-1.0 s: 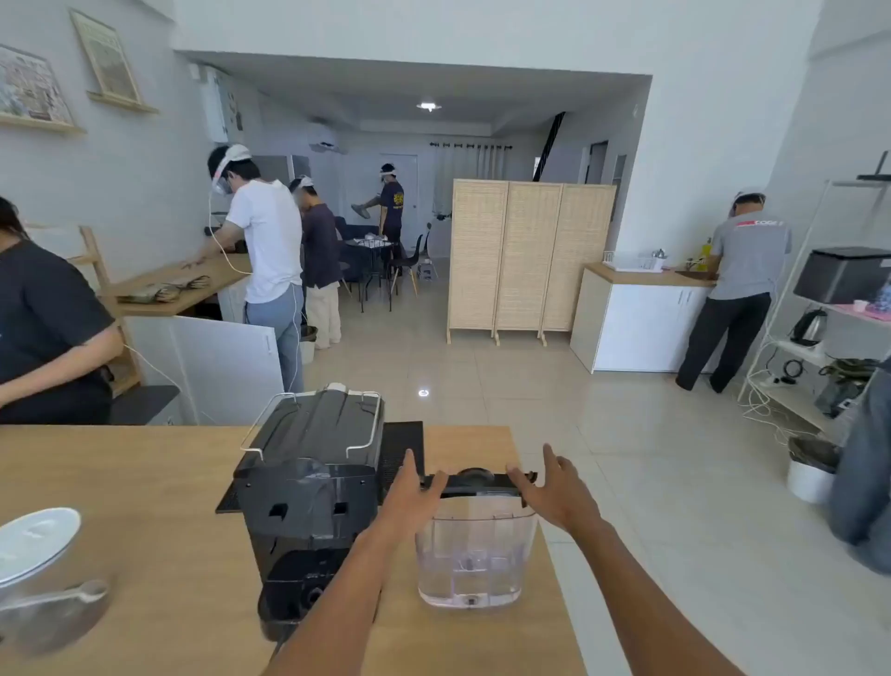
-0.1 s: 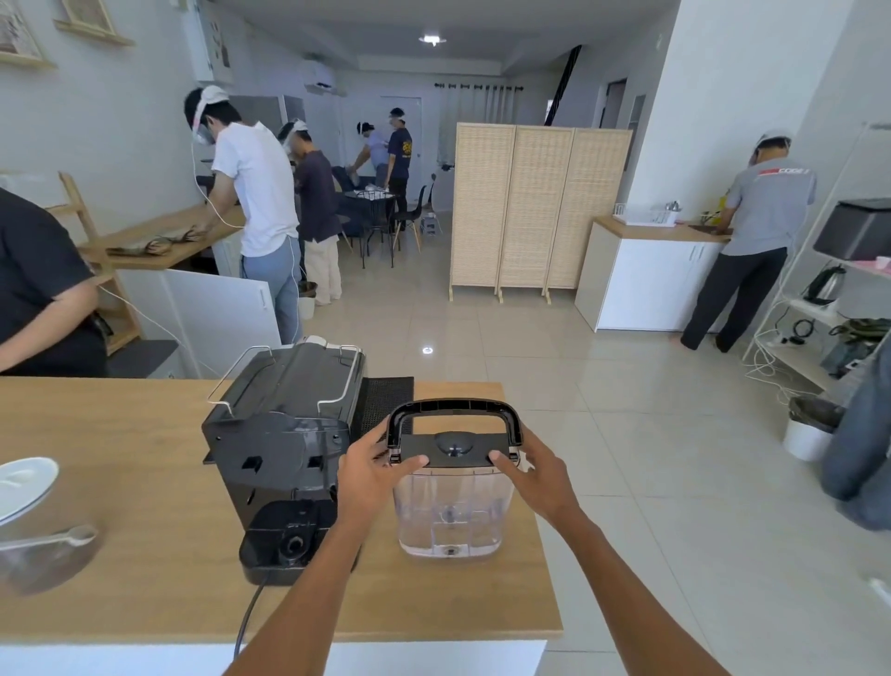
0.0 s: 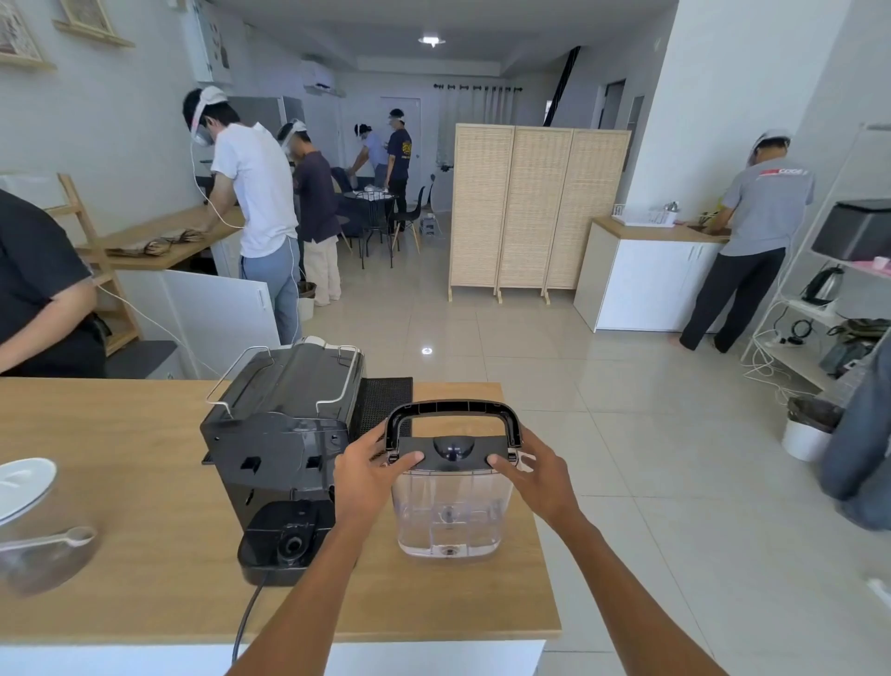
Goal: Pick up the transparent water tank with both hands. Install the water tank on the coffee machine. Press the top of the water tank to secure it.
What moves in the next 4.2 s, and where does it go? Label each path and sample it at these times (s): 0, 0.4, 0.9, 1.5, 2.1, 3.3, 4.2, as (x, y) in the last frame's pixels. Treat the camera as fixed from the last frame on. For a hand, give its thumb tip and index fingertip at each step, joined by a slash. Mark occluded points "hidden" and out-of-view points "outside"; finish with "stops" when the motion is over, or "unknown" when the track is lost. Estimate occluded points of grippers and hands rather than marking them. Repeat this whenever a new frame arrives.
transparent water tank with black lid and handle: (451, 496) (452, 497) (453, 497) (454, 495) (451, 493) (324, 502) (248, 492)
left hand: (422, 459)/(388, 422) (419, 455)/(400, 423) (414, 447)/(402, 430) (396, 421)/(405, 411) (411, 459)/(395, 417) (291, 502)/(237, 424) (218, 468)/(185, 410)
right hand: (490, 459)/(503, 421) (494, 458)/(506, 416) (512, 415)/(506, 396) (500, 422)/(504, 398) (492, 460)/(507, 417) (362, 499)/(410, 413) (280, 473)/(344, 412)

